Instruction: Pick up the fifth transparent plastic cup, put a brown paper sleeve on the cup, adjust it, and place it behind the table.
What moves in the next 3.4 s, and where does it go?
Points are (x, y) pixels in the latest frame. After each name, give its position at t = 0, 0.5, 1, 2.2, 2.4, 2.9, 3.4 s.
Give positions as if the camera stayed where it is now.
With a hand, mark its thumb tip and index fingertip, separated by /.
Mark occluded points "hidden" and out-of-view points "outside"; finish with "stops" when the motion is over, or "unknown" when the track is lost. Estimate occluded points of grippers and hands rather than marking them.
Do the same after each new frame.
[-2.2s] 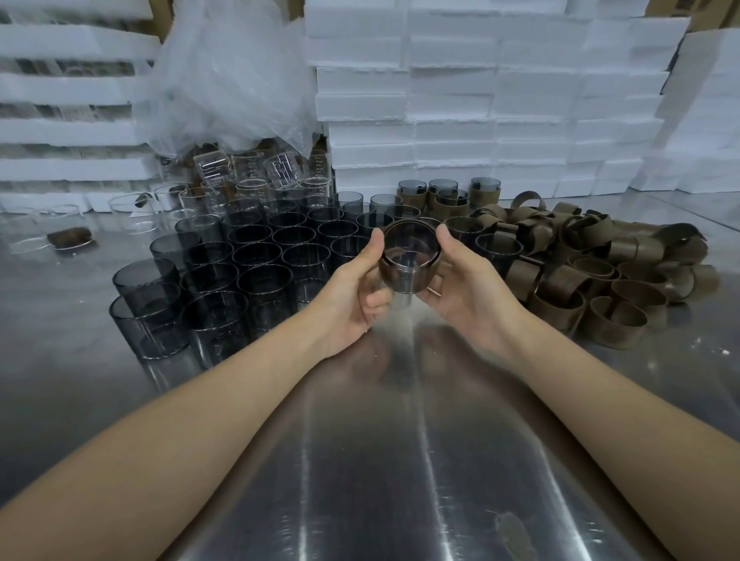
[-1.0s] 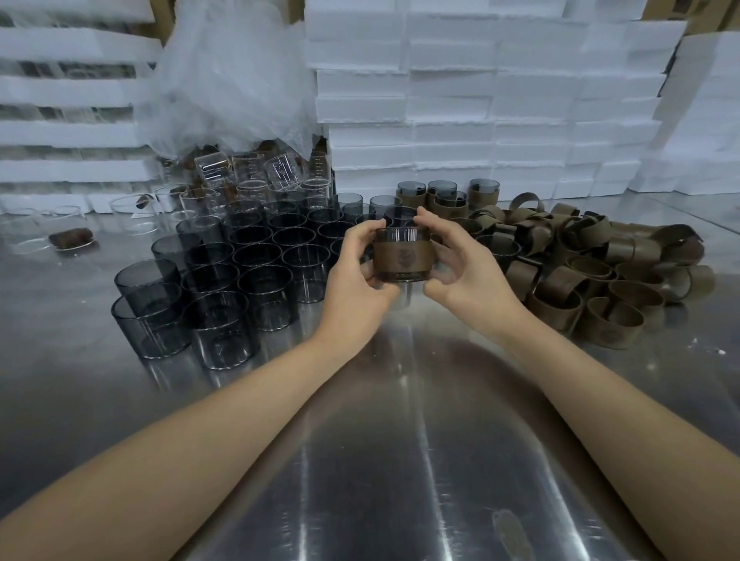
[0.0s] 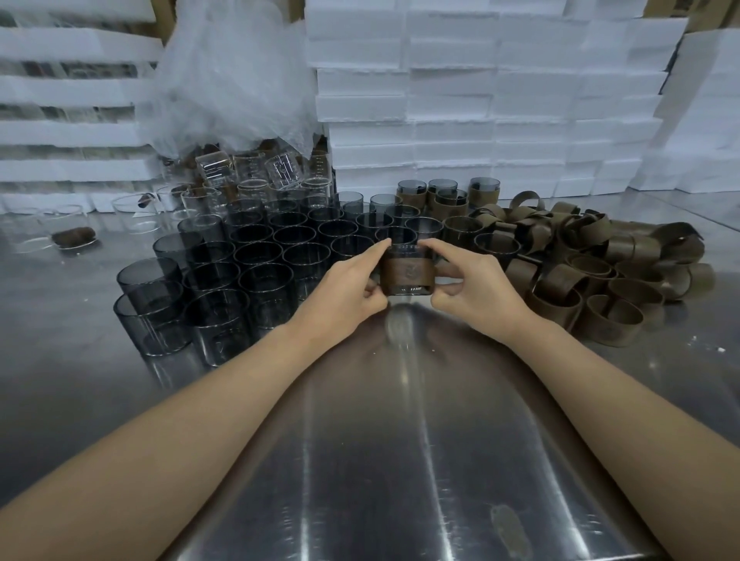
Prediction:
smoky plastic cup with brown sleeve: (408, 270) (405, 273) (405, 273) (448, 168) (473, 155) (488, 183) (486, 188)
left hand: (379, 290)/(392, 236) (378, 294)/(391, 239) (397, 298)/(398, 248) (448, 178)/(432, 151) (472, 165)/(457, 134) (485, 187)/(476, 172) (470, 181)/(472, 183)
right hand: (434, 289)/(415, 244) (429, 291)/(411, 256) (423, 292)/(409, 260) (462, 178)/(464, 158) (484, 163)/(487, 148) (491, 186)/(494, 177) (489, 201)/(489, 180)

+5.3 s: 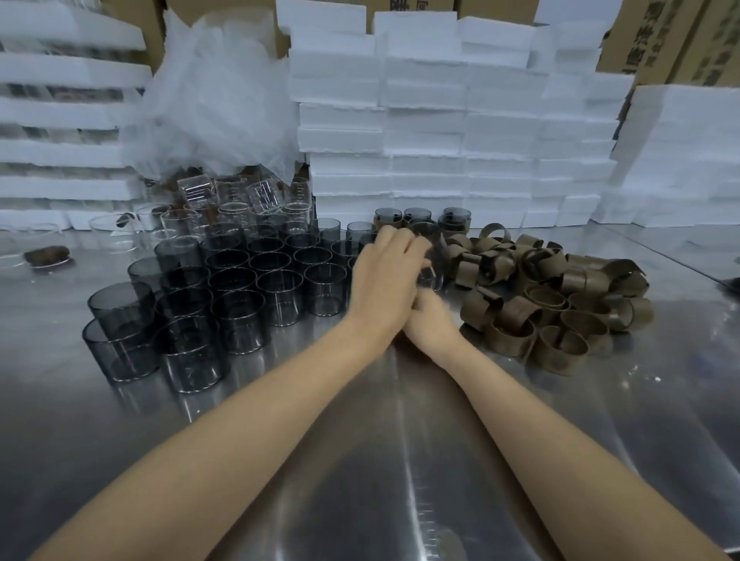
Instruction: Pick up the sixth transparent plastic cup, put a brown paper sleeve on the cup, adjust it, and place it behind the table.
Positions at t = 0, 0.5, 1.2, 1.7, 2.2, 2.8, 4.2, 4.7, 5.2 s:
smoky transparent plastic cup: (425, 264) (378, 264) (379, 268) (373, 283) (362, 294) (362, 290) (376, 270) (376, 277) (370, 278)
left hand: (415, 258)/(421, 247) (359, 291)/(367, 264) (354, 279)/(358, 256) (352, 269)/(346, 274) (362, 270)/(343, 263) (385, 307)/(352, 269) (384, 295)/(357, 235) (373, 292)/(359, 245) (352, 267)/(357, 246)
right hand: (397, 310)/(390, 310) (356, 294)/(379, 243) (354, 296)/(384, 243) (355, 307)/(370, 253) (355, 309)/(355, 262) (359, 315)/(358, 264) (390, 255)/(344, 271) (385, 263)/(353, 294) (378, 260)/(365, 305)

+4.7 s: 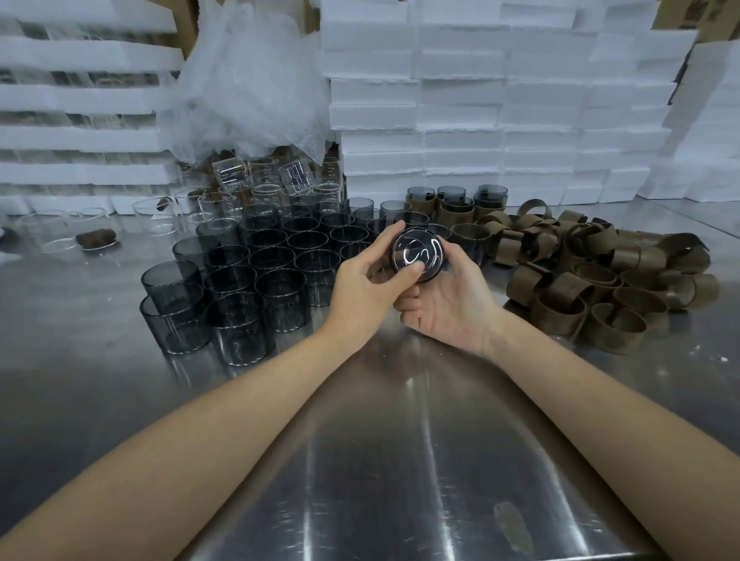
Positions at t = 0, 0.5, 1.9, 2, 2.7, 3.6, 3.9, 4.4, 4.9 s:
smoky transparent plastic cup: (416, 254) (411, 255) (412, 261) (407, 263) (411, 263) (405, 268) (409, 276) (392, 274) (414, 270)
left hand: (416, 268)/(402, 220) (396, 242)/(401, 221) (391, 245)/(401, 240) (385, 233)/(398, 241) (384, 239)/(413, 234) (433, 276)/(374, 208) (428, 277)/(430, 277) (379, 232)/(386, 244) (390, 248)/(420, 258)
right hand: (428, 239)/(396, 270) (421, 236)/(410, 281) (423, 238)/(409, 281) (419, 239)/(404, 282) (380, 288)/(398, 260) (394, 304)/(421, 280) (395, 322)/(411, 278) (387, 297)/(394, 218) (390, 313)/(394, 236)

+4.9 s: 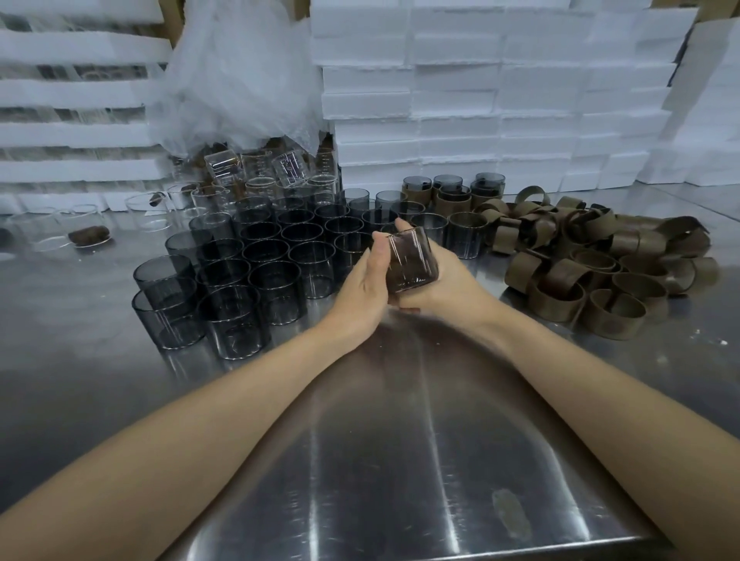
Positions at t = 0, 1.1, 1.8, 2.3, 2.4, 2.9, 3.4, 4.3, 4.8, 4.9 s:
brown paper sleeve: (523, 271) (523, 271) (523, 271) (523, 271) (523, 271) (523, 271) (492, 259) (415, 227) (403, 240) (404, 244)
left hand: (384, 237)/(415, 247) (427, 259)/(401, 244) (422, 259)/(408, 243) (378, 223)/(413, 244) (382, 223)/(409, 243) (386, 241)/(378, 220) (398, 247)/(388, 217) (394, 249)/(400, 233) stops
right hand: (386, 303)/(388, 226) (399, 281)/(394, 253) (386, 286)/(400, 230) (381, 291)/(395, 234) (380, 288)/(396, 232) (388, 284)/(401, 223) (463, 248)/(447, 215) (419, 227)/(422, 228) (400, 256)/(398, 213) (414, 237)/(402, 210)

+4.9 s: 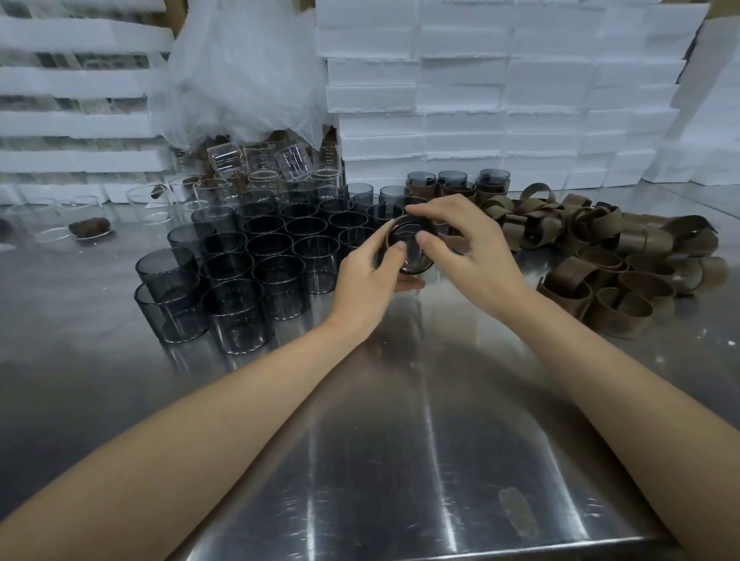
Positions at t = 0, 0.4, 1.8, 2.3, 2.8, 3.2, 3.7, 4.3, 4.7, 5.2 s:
smoky transparent plastic cup: (409, 246) (417, 249) (408, 249) (409, 251) (415, 254) (417, 257) (420, 249) (422, 234) stops
left hand: (397, 244)/(406, 228) (403, 238)/(407, 228) (401, 255)/(417, 244) (409, 248)/(396, 220) (396, 250)/(402, 236) (395, 259)/(413, 239) (401, 245)/(399, 218) (400, 224)/(413, 236) (393, 220)/(415, 233) (392, 230)/(404, 224)
right hand: (421, 232)/(409, 205) (434, 228)/(406, 225) (429, 234)/(397, 236) (435, 238)/(414, 223) (427, 233)/(414, 233) (430, 238)/(420, 238) (428, 226)/(431, 226) (445, 209)/(409, 222) (446, 207)/(407, 228) (443, 208)/(405, 220)

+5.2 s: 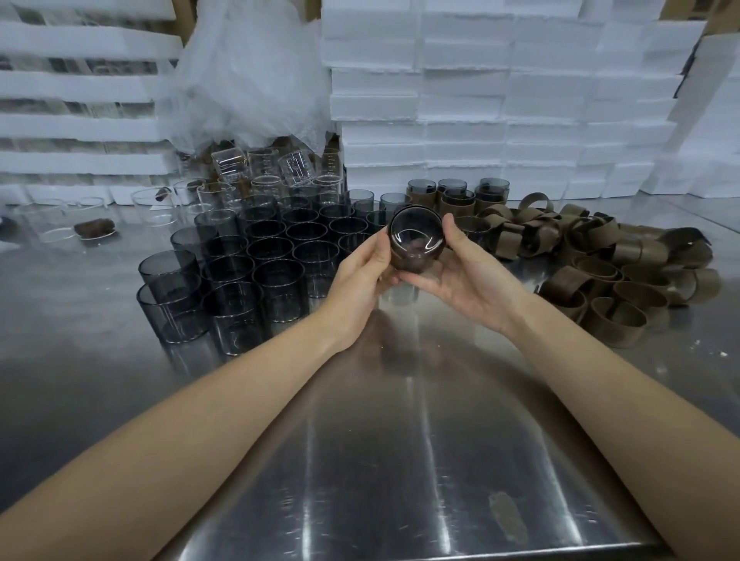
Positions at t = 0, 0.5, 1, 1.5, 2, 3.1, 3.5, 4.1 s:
smoky transparent plastic cup: (415, 238) (405, 248) (406, 256) (404, 259) (404, 259) (506, 156) (542, 161) (531, 190)
brown paper sleeve: (415, 250) (405, 249) (406, 259) (404, 262) (404, 260) (505, 160) (542, 165) (530, 195)
left hand: (390, 236)/(403, 231) (409, 277)/(393, 217) (414, 288)/(399, 227) (413, 294)/(399, 234) (412, 291)/(398, 232) (501, 149)/(492, 136) (535, 157)/(534, 151) (510, 186)/(515, 193)
right hand: (440, 216)/(404, 227) (409, 283)/(411, 215) (434, 278)/(418, 220) (433, 280)/(414, 236) (431, 277)/(410, 233) (514, 161)/(517, 148) (558, 153)/(554, 155) (541, 192)/(538, 194)

